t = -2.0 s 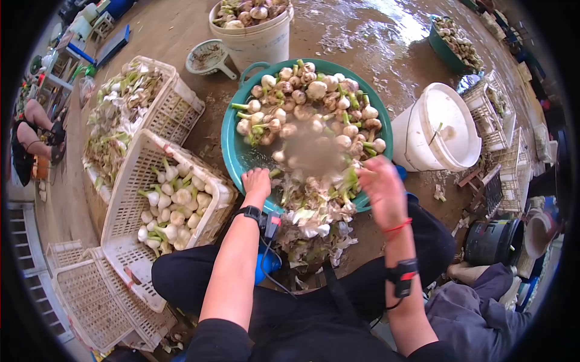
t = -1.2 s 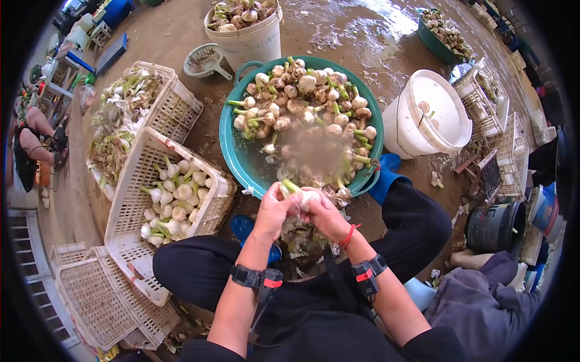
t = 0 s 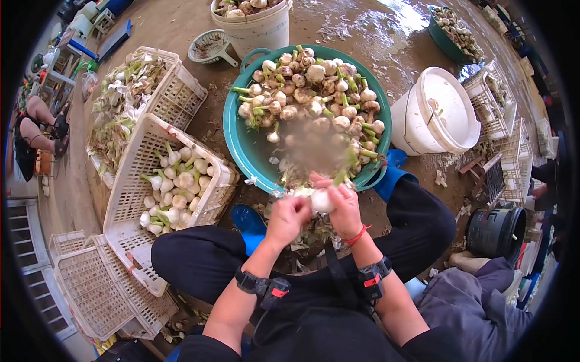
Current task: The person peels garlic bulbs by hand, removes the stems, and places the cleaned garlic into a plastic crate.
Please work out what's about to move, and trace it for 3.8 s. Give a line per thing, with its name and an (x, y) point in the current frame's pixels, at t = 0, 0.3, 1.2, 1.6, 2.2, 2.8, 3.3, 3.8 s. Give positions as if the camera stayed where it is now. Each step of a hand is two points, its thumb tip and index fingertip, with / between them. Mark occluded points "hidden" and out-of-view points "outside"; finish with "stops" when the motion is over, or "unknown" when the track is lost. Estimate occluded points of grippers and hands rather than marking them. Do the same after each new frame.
small white garlic bulb: (322, 200) (330, 186) hidden hidden (171, 110) hidden hidden hidden
small garlic bulb with green stem: hidden hidden hidden hidden hidden (337, 174) (321, 208) (324, 207)
left hand: (308, 210)/(310, 213) (321, 200)/(318, 191) (146, 154)/(146, 154) (163, 165)/(164, 157) (160, 116)/(162, 113) (351, 173)/(346, 153) (294, 193)/(292, 193) (323, 210)/(322, 204)
right hand: (331, 187)/(320, 183) (344, 176)/(331, 175) (263, 155)/(261, 152) (291, 151)/(293, 144) (280, 165)/(281, 154) (351, 158)/(333, 168) (332, 193)/(322, 199) (330, 197)/(322, 189)

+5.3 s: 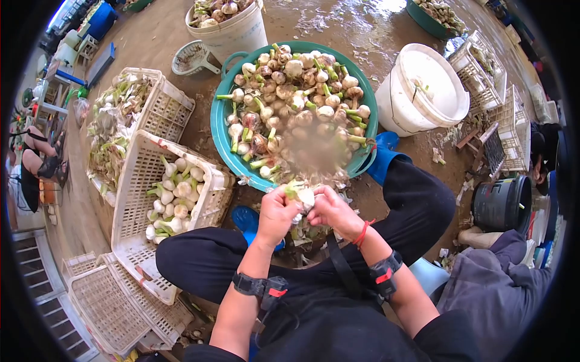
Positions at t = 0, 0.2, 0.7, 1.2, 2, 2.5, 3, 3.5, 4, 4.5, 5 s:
small garlic bulb with green stem: (305, 197) (313, 208) (326, 195) (317, 188) hidden hidden hidden hidden hidden hidden hidden
small garlic bulb with green stem: (266, 171) (266, 171) (266, 171) (266, 171) (264, 162) (309, 184) (321, 188) (319, 187) (320, 188) (321, 184) hidden
left hand: (302, 204)/(305, 190) (288, 211)/(294, 197) (316, 214)/(301, 217) (307, 188)/(311, 187) (273, 169)/(273, 168) (301, 180)/(304, 180) (314, 187)/(308, 187) (309, 182)/(305, 182) (308, 195)/(309, 193) (312, 192)/(312, 188) (271, 165)/(264, 159)
right hand: (313, 200)/(310, 201) (317, 212)/(312, 199) (340, 183)/(324, 181) (326, 185)/(322, 180) (357, 135)/(354, 130) (304, 196)/(308, 174) (328, 189)/(311, 183) (317, 194)/(313, 179) (322, 195)/(321, 177) (327, 190)/(324, 180) (397, 117)/(385, 111)

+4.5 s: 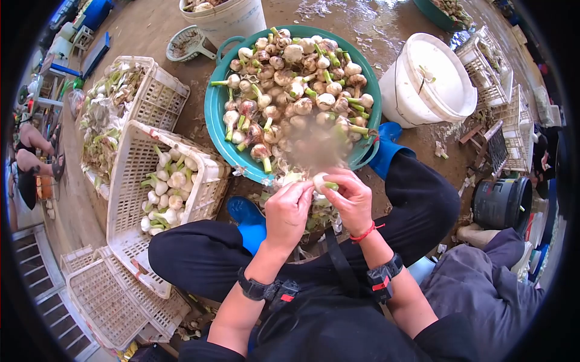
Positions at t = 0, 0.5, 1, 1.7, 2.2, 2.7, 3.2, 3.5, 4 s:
large garlic bulb with thick stem: (260, 152) (257, 148) (302, 173) (308, 173) (311, 187) (339, 173) (182, 189) hidden hidden
purplish garlic bulb with green stem: (253, 133) (253, 133) (253, 133) (253, 133) (253, 133) (253, 133) (253, 133) (255, 134) (288, 181)
left hand: (310, 189)/(310, 185) (268, 155)/(260, 148) (289, 166)/(290, 163) (297, 174)/(297, 167) (293, 170)/(286, 176) (323, 190)/(320, 177) (272, 162)/(271, 154) (250, 150)/(248, 153) (283, 169)/(287, 169)
right hand: (327, 188)/(324, 177) (406, 110)/(392, 103) (296, 189)/(296, 159) (318, 173)/(308, 166) (314, 197)/(306, 167) (352, 154)/(336, 152) (213, 150)/(204, 151) (272, 174)/(279, 149) (291, 192)/(292, 162)

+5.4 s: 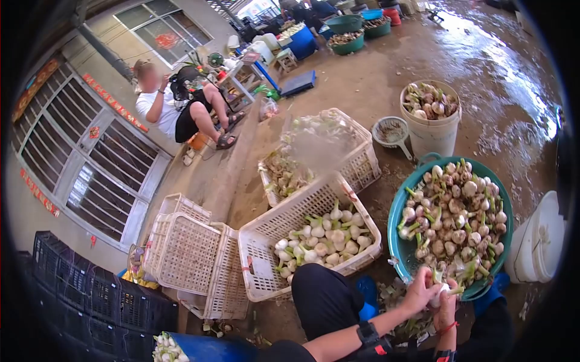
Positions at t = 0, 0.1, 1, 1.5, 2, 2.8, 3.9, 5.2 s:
purplish garlic bulb with green stem: (440, 294) (439, 299) (454, 297) (459, 288) (454, 263) hidden hidden hidden
garlic bulb with green stem: hidden hidden hidden hidden hidden (437, 278) (441, 296) (452, 283)
left hand: (439, 284)/(432, 276) (442, 286)/(439, 278) (429, 306)/(437, 303) (442, 292)/(442, 294) (429, 286)/(429, 286) (434, 267)/(434, 265) (426, 303)/(439, 297) (445, 287)/(443, 284)
right hand: (443, 291)/(448, 283) (445, 294)/(447, 287) (462, 289)/(458, 278) (471, 286)/(461, 281) (467, 256)/(458, 259) (430, 285)/(443, 265) (434, 297)/(442, 281) (466, 280)/(457, 277)

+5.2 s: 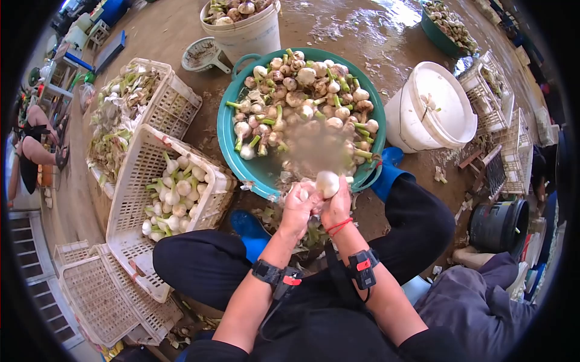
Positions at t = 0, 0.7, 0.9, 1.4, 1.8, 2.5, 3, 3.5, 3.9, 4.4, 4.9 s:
garlic bulb with green stem: hidden (270, 161) (298, 174) (314, 191) (317, 201) (320, 194) (334, 186) (139, 180) (143, 195) hidden hidden
large white garlic bulb with stem: (242, 129) (242, 129) (242, 129) (242, 129) (242, 129) (242, 129) (242, 129) (242, 129) (296, 160) (311, 187) (313, 198)
left hand: (319, 193)/(316, 190) (267, 156)/(265, 153) (286, 168)/(290, 164) (302, 182)/(301, 177) (300, 195)/(302, 186) (304, 197)/(303, 193) (325, 207)/(326, 203) (251, 138)/(235, 130) (282, 154)/(279, 149) (291, 178)/(293, 171) (279, 191)/(284, 184)
right hand: (345, 174)/(331, 174) (287, 171)/(292, 156) (290, 186)/(293, 163) (314, 188)/(307, 180) (310, 211)/(308, 189) (311, 206)/(317, 180) (346, 174)/(332, 173) (233, 157)/(236, 141) (293, 175)/(287, 146) (311, 190)/(311, 177) (310, 205)/(309, 187)

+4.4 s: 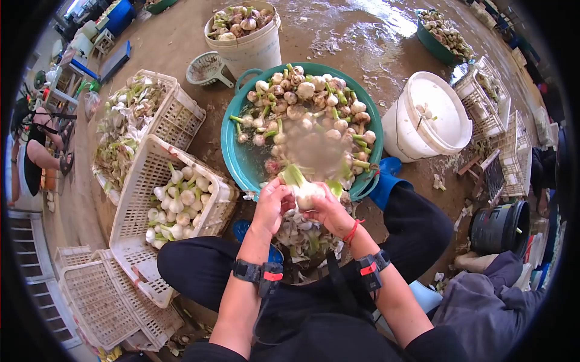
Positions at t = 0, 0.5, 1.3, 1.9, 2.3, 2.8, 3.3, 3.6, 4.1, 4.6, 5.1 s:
large white garlic bulb with stem: (310, 195) (312, 206) (324, 182) hidden hidden hidden hidden hidden hidden hidden hidden
garlic bulb with green stem: hidden hidden (270, 181) (297, 180) (302, 199) (313, 200) (311, 207) (335, 179) hidden hidden hidden
purple-streaked garlic bulb: (273, 166) (273, 166) (273, 166) (273, 166) (273, 166) (273, 166) (273, 166) (273, 166) (294, 163) (313, 193) (312, 200)
left hand: (291, 186)/(292, 179) (280, 198)/(285, 192) (309, 207)/(304, 193) (292, 173)/(297, 172) (292, 188)/(289, 180) (303, 197)/(304, 190) (300, 196)/(301, 189) (319, 235)/(317, 226) (288, 167)/(291, 164) (298, 189)/(301, 185) (302, 193)/(303, 187)
right hand: (310, 197)/(309, 185) (309, 211)/(308, 194) (329, 172)/(319, 172) (294, 191)/(297, 174) (301, 208)/(307, 190) (315, 196)/(305, 197) (309, 202)/(306, 192) (348, 163)/(334, 165) (304, 180)/(313, 161) (298, 211)/(309, 186) (320, 197)/(311, 192)

